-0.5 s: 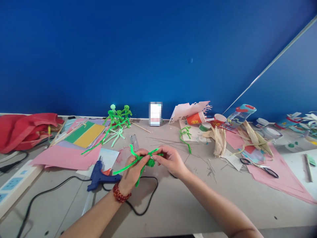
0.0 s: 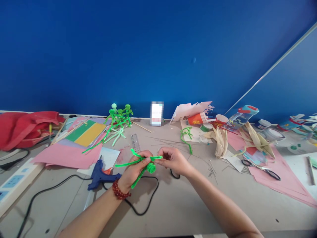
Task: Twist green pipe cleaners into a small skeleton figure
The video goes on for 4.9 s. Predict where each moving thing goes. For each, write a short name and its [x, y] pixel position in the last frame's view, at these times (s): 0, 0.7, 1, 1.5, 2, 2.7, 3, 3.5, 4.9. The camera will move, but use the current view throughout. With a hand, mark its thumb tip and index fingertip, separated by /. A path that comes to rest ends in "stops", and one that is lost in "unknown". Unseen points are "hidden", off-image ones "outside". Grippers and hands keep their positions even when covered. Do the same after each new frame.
green pipe cleaner skeleton figure: [148, 163] [150, 172] [150, 168] [146, 162] [144, 166] [147, 164] [148, 157] [155, 153] [160, 158]
left hand: [151, 158]/[151, 161] [158, 169]/[155, 169] [156, 163]/[154, 164] [150, 156]/[149, 156] [147, 159]/[146, 161] [150, 158]/[148, 160] [148, 153]/[147, 151] stops
right hand: [154, 162]/[161, 162] [154, 167]/[157, 165] [155, 162]/[158, 161] [155, 158]/[149, 160] [153, 157]/[153, 160] [153, 151]/[151, 145] [154, 150]/[155, 150] [161, 155]/[161, 149] [156, 153]/[155, 154]

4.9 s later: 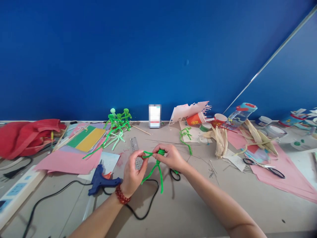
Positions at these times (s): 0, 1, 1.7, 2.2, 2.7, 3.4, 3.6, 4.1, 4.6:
green pipe cleaner skeleton figure: [158, 160] [161, 162] [163, 160] [163, 161] [162, 160] [166, 164] [165, 165] [162, 167] [166, 164]
left hand: [146, 158]/[144, 152] [150, 156]/[150, 158] [150, 158]/[154, 154] [147, 157]/[150, 156] [150, 156]/[152, 159] [149, 163]/[156, 161] [149, 162]/[154, 162] [153, 158]/[150, 166] [150, 161]/[156, 156]
right hand: [154, 155]/[153, 156] [156, 157]/[154, 159] [159, 156]/[156, 157] [157, 157]/[157, 158] [158, 153]/[158, 155] [156, 159]/[158, 158] [157, 159]/[157, 160] [154, 164]/[153, 165] [157, 159]/[157, 159]

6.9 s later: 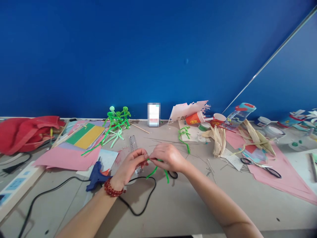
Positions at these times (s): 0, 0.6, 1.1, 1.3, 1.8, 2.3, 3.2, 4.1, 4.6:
green pipe cleaner skeleton figure: [158, 165] [163, 162] [160, 161] [161, 160] [165, 161] [161, 161] stops
left hand: [148, 155]/[146, 159] [145, 157]/[151, 154] [148, 154]/[149, 158] [148, 155]/[149, 156] [148, 159]/[152, 157] [146, 158]/[149, 157] [145, 157]/[146, 152] stops
right hand: [151, 159]/[151, 162] [154, 156]/[154, 158] [153, 155]/[152, 157] [153, 155]/[153, 156] [154, 156]/[155, 156] [154, 155]/[153, 157] stops

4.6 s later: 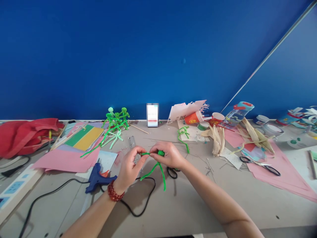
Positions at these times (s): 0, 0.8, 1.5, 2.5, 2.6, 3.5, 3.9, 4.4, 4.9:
long green pipe cleaner: [100, 144] [100, 144] [100, 144] [100, 144] [100, 144] [100, 144] [100, 144] [101, 141] [131, 171]
left hand: [145, 154]/[145, 155] [143, 153]/[143, 153] [147, 155]/[147, 155] [149, 156]/[150, 156] [148, 155]/[149, 156] [150, 155]/[152, 154] [126, 132]/[128, 132] [119, 127]/[122, 127] [141, 154]/[145, 152]
right hand: [151, 154]/[151, 156] [157, 144]/[151, 141] [157, 150]/[151, 144] [154, 157]/[155, 157] [155, 157]/[155, 156] [156, 156]/[156, 156] [156, 157]/[156, 157] [157, 154]/[157, 154] [157, 153]/[155, 153]

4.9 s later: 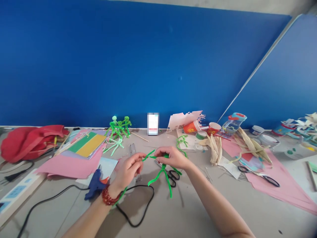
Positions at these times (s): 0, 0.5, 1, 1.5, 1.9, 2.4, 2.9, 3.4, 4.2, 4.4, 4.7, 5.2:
long green pipe cleaner: [132, 176] [134, 179] [133, 177] [136, 174] [136, 172] [136, 172] [135, 172] [136, 174] [139, 178] stops
left hand: [142, 161]/[145, 158] [146, 162]/[148, 161] [150, 160]/[150, 159] [153, 157]/[153, 160] [154, 157]/[153, 161] [152, 156]/[153, 158] [153, 157]/[154, 160] [152, 157]/[153, 159] [152, 156]/[152, 163] [151, 155]/[152, 161] [152, 156]/[153, 159] [151, 157]/[154, 159]

